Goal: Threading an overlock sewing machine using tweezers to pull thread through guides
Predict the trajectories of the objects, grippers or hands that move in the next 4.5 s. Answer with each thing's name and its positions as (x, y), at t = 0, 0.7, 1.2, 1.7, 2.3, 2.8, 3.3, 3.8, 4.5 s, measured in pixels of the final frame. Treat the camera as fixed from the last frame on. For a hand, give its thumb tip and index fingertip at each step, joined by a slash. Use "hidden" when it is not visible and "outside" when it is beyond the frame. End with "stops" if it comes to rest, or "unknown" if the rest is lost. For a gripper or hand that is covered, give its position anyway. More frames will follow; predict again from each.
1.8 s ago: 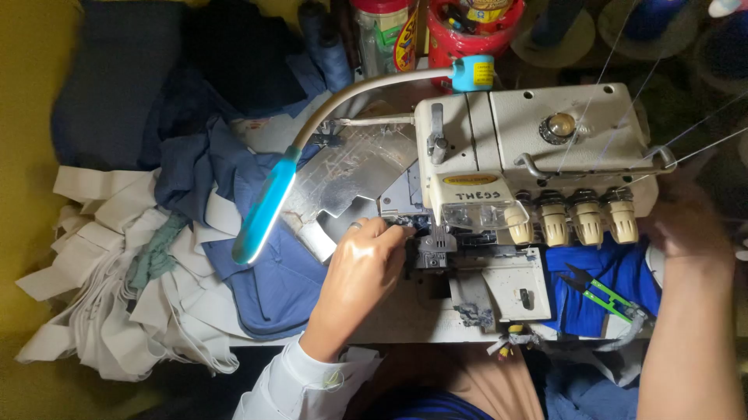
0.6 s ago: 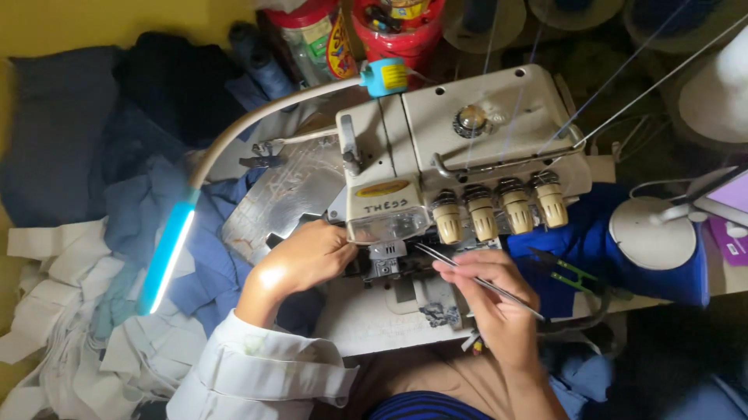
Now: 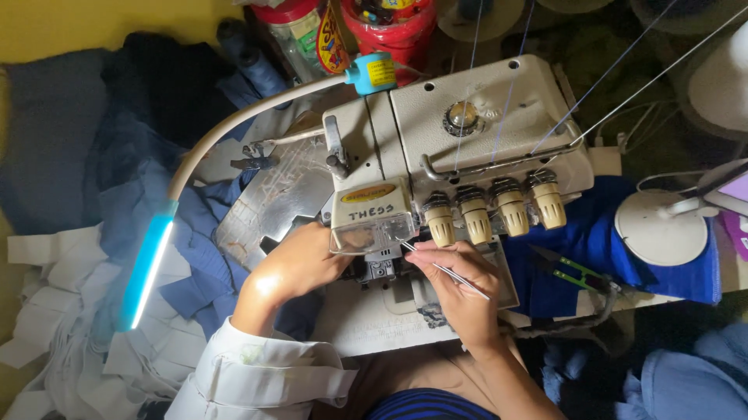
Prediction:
metal tweezers: (446, 271) (457, 280) (574, 332) (482, 255) (485, 309) (482, 286) (501, 276) (473, 279) (542, 302)
white thread: hidden hidden (395, 280) (430, 243) (399, 278) (406, 269) (407, 268) (397, 269) (407, 271)
left hand: (348, 248)/(361, 248) (329, 255)/(323, 261) (422, 312)/(424, 310) (429, 345)/(445, 321) (436, 323)/(436, 330) (442, 323)/(447, 322) (441, 286)/(436, 286) (411, 287)/(429, 259) (402, 288)/(396, 293)
right hand: (412, 263)/(416, 254) (427, 265)/(422, 272) (542, 331)/(525, 326) (453, 258)/(452, 261) (453, 304)/(459, 321) (457, 285)/(456, 277) (477, 273)/(463, 289) (443, 282)/(457, 307) (598, 282)/(507, 259)

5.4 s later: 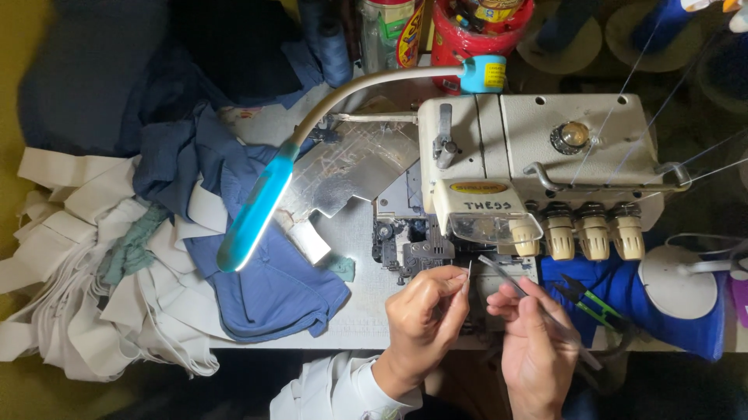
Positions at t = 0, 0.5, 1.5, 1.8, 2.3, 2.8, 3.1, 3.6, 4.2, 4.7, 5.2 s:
metal tweezers: (539, 310) (541, 319) (541, 318) (540, 291) (525, 279) (525, 279) (525, 279) (525, 279) (523, 277) (523, 275) (569, 323)
white thread: (470, 268) (466, 269) (471, 271) (472, 253) (459, 238) (459, 238) (459, 239) (458, 238) (460, 230) (465, 244) (470, 258)
left hand: (464, 287)/(458, 291) (462, 287)/(457, 291) (467, 292)/(465, 289) (482, 311)/(474, 277) (469, 310)/(476, 286) (468, 312)/(477, 289) (468, 312)/(477, 291) (469, 312)/(478, 290) (467, 311)/(476, 290) (466, 313)/(475, 292) (454, 295)/(461, 269)
right hand: (529, 304)/(523, 283) (527, 306)/(521, 281) (524, 303)/(521, 289) (522, 276)/(527, 272) (507, 264)/(513, 262) (508, 263)/(514, 262) (507, 264)/(513, 262) (506, 263)/(515, 263) (505, 262)/(513, 263) (506, 262)/(511, 261) (538, 304)/(547, 297)

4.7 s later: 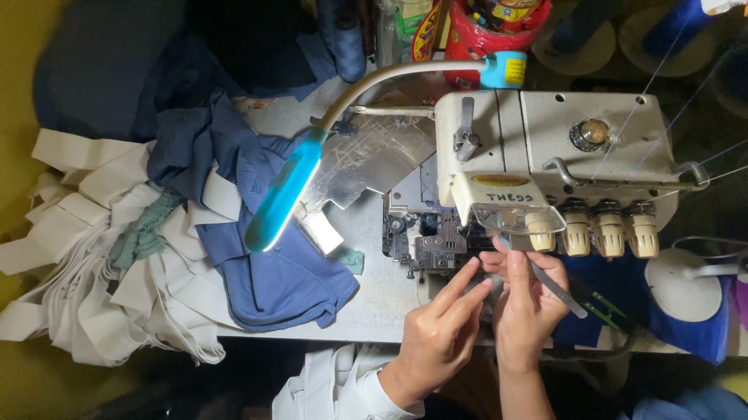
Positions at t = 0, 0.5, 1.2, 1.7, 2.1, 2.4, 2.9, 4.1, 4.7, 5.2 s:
metal tweezers: (534, 270) (579, 318) (700, 329) (681, 266) hidden hidden hidden hidden hidden hidden
white thread: (480, 236) (485, 250) (457, 271) (465, 266) (474, 262) (480, 266) hidden (467, 306) (483, 263) (481, 264)
left hand: (478, 305)/(488, 284) (468, 286)/(476, 259) (454, 293)/(456, 297) (459, 298)/(459, 283) (480, 302)/(472, 312) (505, 333)/(492, 345) (491, 333)/(480, 339) (464, 332)/(462, 336) (489, 309)/(497, 300) (472, 325)/(484, 326)
right hand: (518, 256)/(522, 256) (548, 299)/(557, 292) (667, 314)/(676, 310) (625, 261)/(616, 259) (600, 263)/(622, 268) (497, 277)/(495, 266) (484, 242)/(490, 259) (494, 249)/(490, 252) (524, 304)/(521, 304) (471, 232)/(477, 229)

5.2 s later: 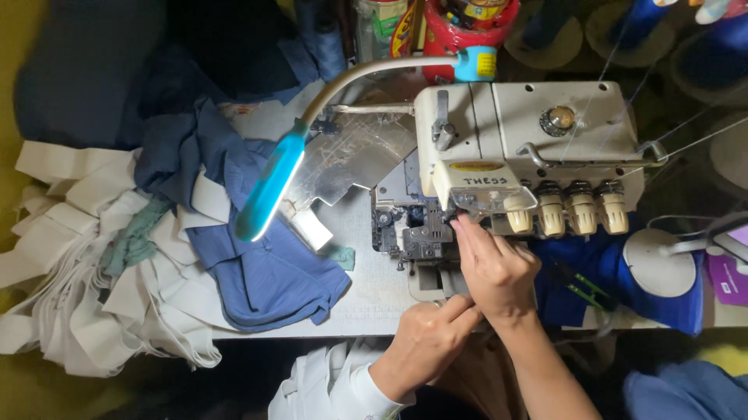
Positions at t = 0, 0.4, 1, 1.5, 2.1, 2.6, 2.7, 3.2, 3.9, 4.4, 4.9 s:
green thread snips: (582, 287) (582, 287) (582, 287) (596, 298) (486, 300) (550, 290) (559, 292) (602, 295) (596, 291) (599, 308) (591, 295)
white thread: (468, 252) (467, 253) (465, 255) (439, 274) (449, 271) hidden hidden hidden hidden hidden hidden
left hand: (463, 310)/(475, 311) (460, 319)/(473, 314) (481, 345)/(486, 339) (423, 304)/(439, 290) (430, 319)/(444, 307) (409, 294)/(412, 283) (421, 297)/(423, 286) (420, 317)/(430, 297) (431, 208)/(410, 207) (430, 244)/(433, 248) (423, 246)/(425, 255)
right hand: (457, 221)/(462, 218) (465, 217)/(466, 227) (483, 263)/(483, 270) (580, 291)/(588, 290) (479, 302)/(469, 277) (542, 288)/(538, 270) (552, 289)/(549, 272) (583, 296)/(604, 277) (580, 261)/(582, 257) (577, 273)/(577, 266) (542, 255)/(541, 244)

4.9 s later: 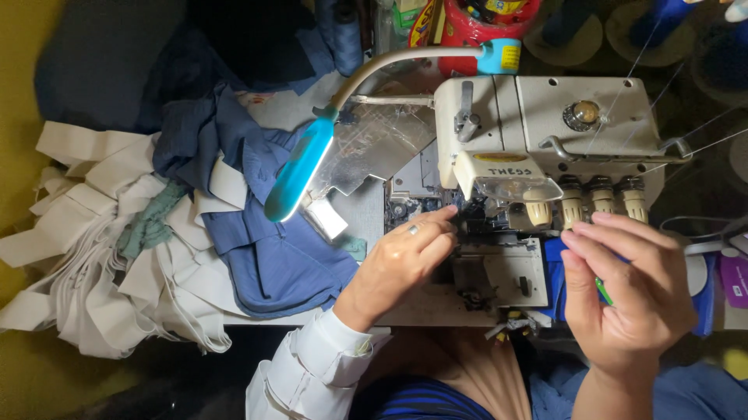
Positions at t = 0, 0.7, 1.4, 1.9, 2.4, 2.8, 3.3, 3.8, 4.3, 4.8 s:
blue thread: hidden hidden (464, 249) (461, 258) (478, 248) (476, 246) (464, 264) (459, 272) (468, 267) (461, 239)
left hand: (443, 236)/(445, 245) (441, 286)/(451, 285) (454, 206)/(454, 208) (460, 225)/(447, 239) (435, 284)/(436, 284) (430, 289)/(440, 270) (458, 242)/(451, 223) (457, 238)/(453, 257) (423, 290)/(417, 266) (466, 291)/(476, 291)
right hand: (570, 246)/(568, 235) (533, 258)/(531, 255) (463, 297)/(455, 296) (458, 309)/(451, 309) (491, 308)/(484, 304) (490, 309)/(483, 304) (465, 322)/(463, 328) (459, 327)/(454, 328) (472, 319)/(465, 316) (521, 307)/(514, 301)

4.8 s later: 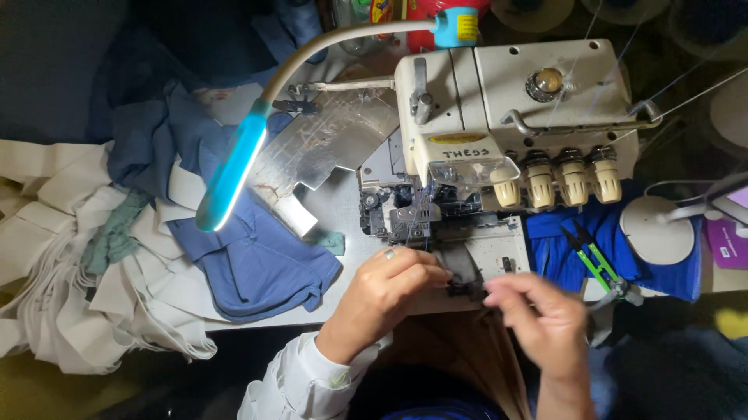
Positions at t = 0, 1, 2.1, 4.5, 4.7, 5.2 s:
metal tweezers: hidden (706, 194) (647, 249) hidden hidden (461, 238)
left hand: (436, 280)/(446, 280) (440, 300)/(442, 297) (427, 273)/(430, 274) (380, 199)/(370, 200) (362, 205)/(364, 181) (396, 218)/(386, 220)
right hand: (497, 291)/(490, 285) (649, 210)/(655, 205) (660, 226)/(647, 232) unknown

